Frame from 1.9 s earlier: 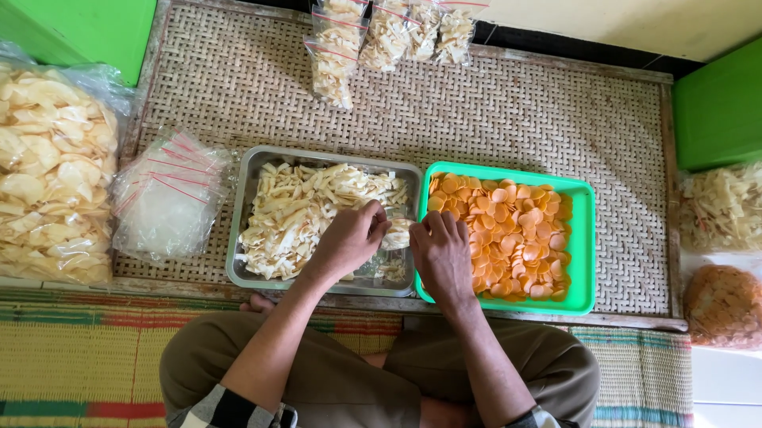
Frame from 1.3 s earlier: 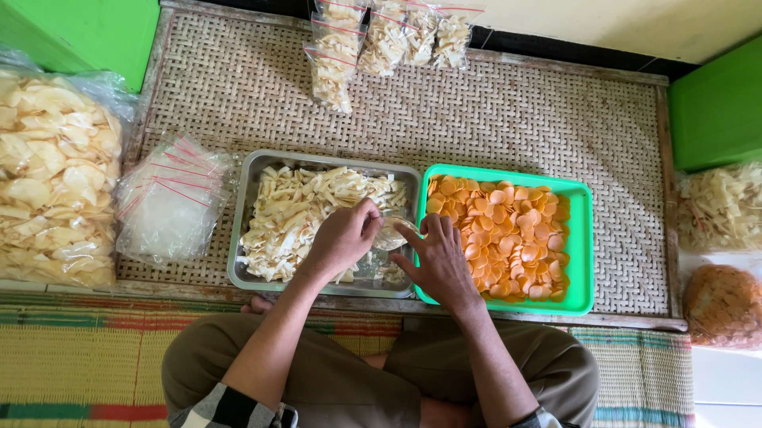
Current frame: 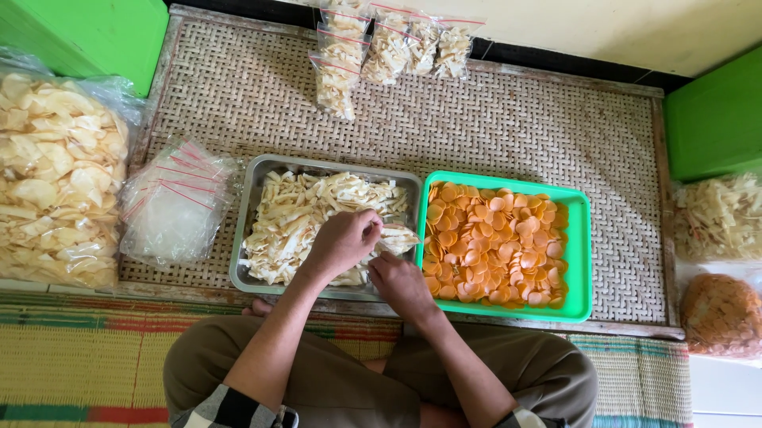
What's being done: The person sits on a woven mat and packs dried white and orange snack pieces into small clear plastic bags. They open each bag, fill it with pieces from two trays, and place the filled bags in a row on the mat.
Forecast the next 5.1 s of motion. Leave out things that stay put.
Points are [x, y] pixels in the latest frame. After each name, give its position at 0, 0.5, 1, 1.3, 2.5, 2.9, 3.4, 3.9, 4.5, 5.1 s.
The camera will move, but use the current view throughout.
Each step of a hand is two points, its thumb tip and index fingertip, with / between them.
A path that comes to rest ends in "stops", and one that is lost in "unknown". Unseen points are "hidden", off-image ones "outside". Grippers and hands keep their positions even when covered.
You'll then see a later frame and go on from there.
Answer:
small clear zip bag filled with white snack strips: [395, 240] [389, 242] [391, 239] [389, 241] [396, 247] [393, 249] [391, 240] [386, 269] [384, 274] [423, 168]
left hand: [380, 227]/[381, 233] [376, 229]/[378, 233] [376, 224]/[376, 225] [377, 227]/[376, 227] [391, 234]/[398, 233] [385, 239]/[392, 227] [404, 271]/[399, 199] [392, 276]/[415, 223] [392, 279]/[405, 231] [416, 275]/[407, 248]
right hand: [368, 269]/[373, 272] [426, 248]/[424, 245] [391, 276]/[388, 270] [404, 251]/[412, 225] [404, 239]/[405, 238] [404, 241]/[407, 244] [409, 238]/[407, 242] [403, 241]/[389, 231] [413, 247]/[408, 251] [450, 149]/[446, 148]

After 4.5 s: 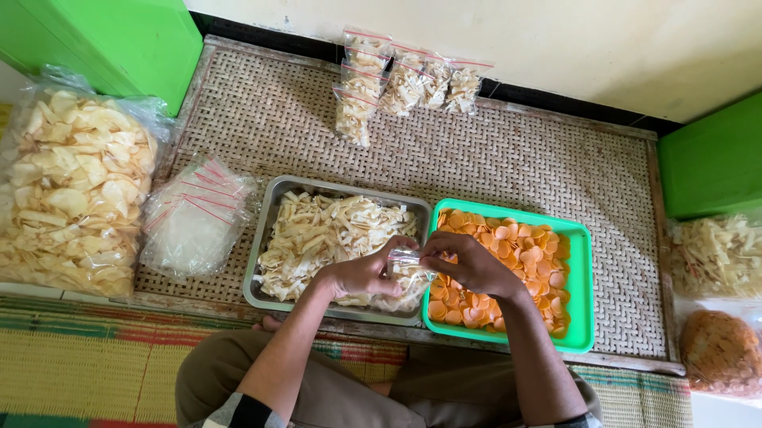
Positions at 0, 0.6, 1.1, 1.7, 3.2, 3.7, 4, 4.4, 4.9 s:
small clear zip bag filled with white snack strips: [405, 278] [437, 186] [412, 133] [404, 136] [433, 120] stops
left hand: [401, 291]/[415, 247] [424, 288]/[415, 263] [423, 355]/[424, 327] [406, 362]/[416, 336] [406, 342]/[404, 337] [375, 290]/[376, 286] [264, 226]/[249, 218] [244, 241]/[202, 206] [240, 235]/[211, 219]
right hand: [424, 261]/[418, 265] [460, 172]/[456, 171] [424, 120]/[421, 126] [414, 127]/[413, 131] [443, 196]/[443, 187] [425, 293]/[420, 284] [426, 279]/[422, 275] [422, 282]/[421, 277] [420, 289]/[420, 284]

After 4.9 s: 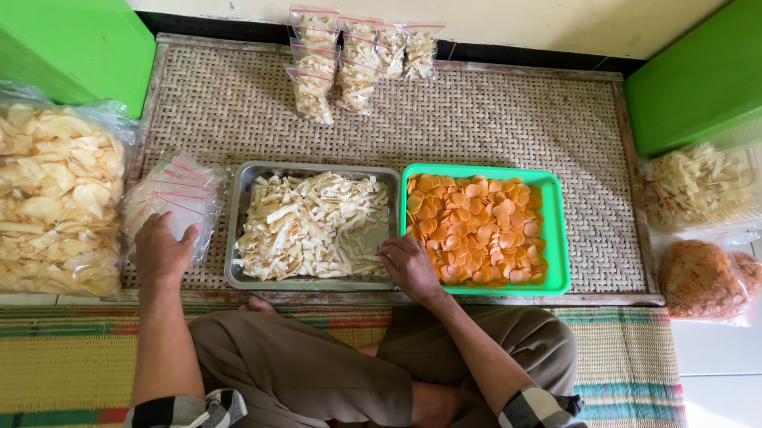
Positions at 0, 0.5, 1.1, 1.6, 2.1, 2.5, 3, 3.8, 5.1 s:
small clear zip bag with red seal line: hidden hidden hidden hidden hidden hidden hidden [171, 208] [112, 208]
left hand: [198, 225]/[169, 213] [202, 230]/[174, 214] [187, 232]/[177, 218] [182, 242]/[171, 218] [209, 216]/[170, 214] [195, 210]/[170, 217] [181, 217]/[178, 231] [175, 222]/[174, 234] [128, 209]/[130, 219]

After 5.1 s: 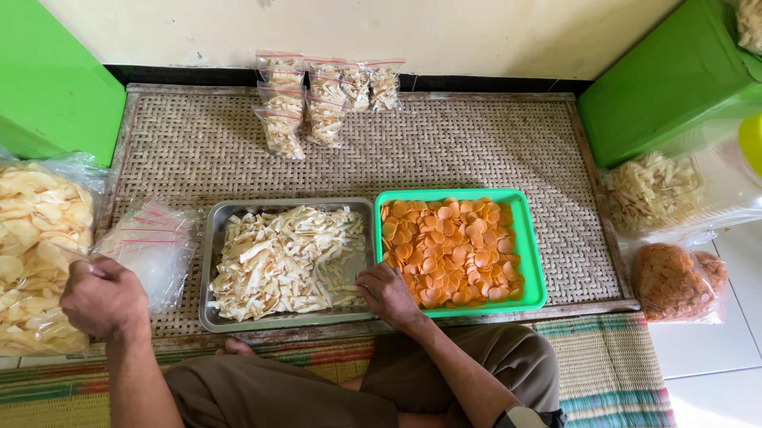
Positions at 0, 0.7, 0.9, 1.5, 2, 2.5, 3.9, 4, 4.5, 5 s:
small clear zip bag with red seal line: [79, 259] [204, 228] [301, 232] [357, 264] [362, 268] [361, 278] [357, 256] [363, 257] [374, 248] [378, 250]
left hand: [96, 259]/[98, 269] [201, 243]/[211, 236] [299, 259]/[310, 252] [363, 258]/[365, 264] [365, 260]/[366, 268] [367, 262]/[366, 270] [359, 272]/[355, 260] [351, 268]/[350, 257] [382, 281]/[382, 286] [368, 266]/[369, 265]
right hand: [357, 287]/[358, 283] [358, 282]/[355, 280] [355, 277]/[354, 271] [368, 258]/[362, 255] [358, 272]/[362, 261] [361, 268]/[361, 267] [374, 269]/[373, 267] [383, 265]/[384, 263] [387, 257]/[387, 255] [386, 260]/[393, 264]

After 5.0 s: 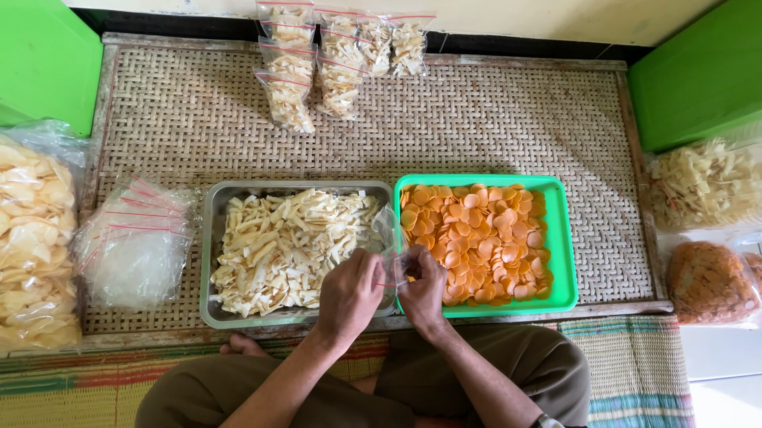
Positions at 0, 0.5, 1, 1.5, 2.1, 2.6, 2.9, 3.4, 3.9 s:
small clear zip bag with red seal line: [388, 247] [411, 271] [406, 277] [382, 255] [368, 274] [368, 274] [368, 276] [357, 274] [338, 271]
left hand: [376, 266]/[378, 265] [417, 306]/[404, 304] [398, 291]/[399, 299] [368, 259]/[384, 250] [355, 259]/[366, 251] [359, 269]/[351, 264] [363, 272]/[361, 262] [348, 256]/[351, 253] [335, 256]/[334, 255]
right hand: [397, 257]/[404, 262] [418, 263]/[416, 259] [405, 284]/[424, 267] [388, 264]/[391, 264] [383, 259]/[376, 246] [355, 287]/[365, 248] [372, 272]/[367, 267] [365, 272]/[366, 262] [349, 239]/[341, 222]

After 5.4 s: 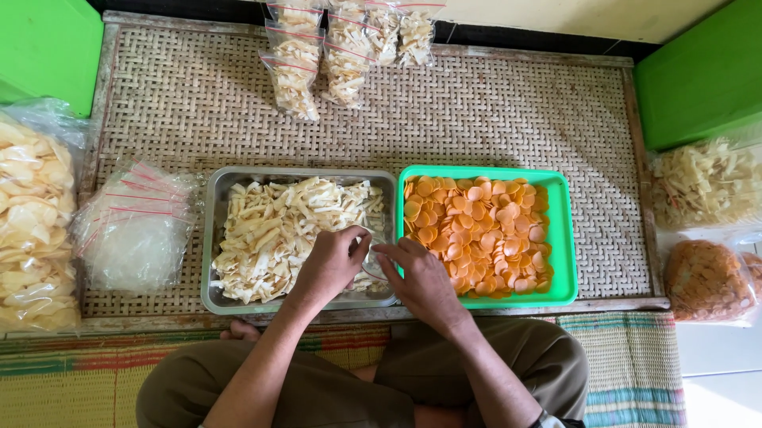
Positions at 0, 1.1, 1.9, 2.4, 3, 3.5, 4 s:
small clear zip bag with red seal line: [374, 262] [382, 267] [350, 262] [351, 263] [366, 265] [364, 264] [356, 256]
left hand: [369, 242]/[371, 242] [375, 256]/[383, 250] [344, 243]/[349, 241] [342, 240]/[347, 240] [358, 245]/[360, 243] [361, 245]/[362, 243] [345, 240]/[349, 233]
right hand: [379, 259]/[376, 253] [378, 267]/[381, 264] [381, 245]/[376, 229] [383, 242]/[385, 243] [393, 260]/[396, 263] [379, 266]/[377, 272] [400, 245]/[393, 239]

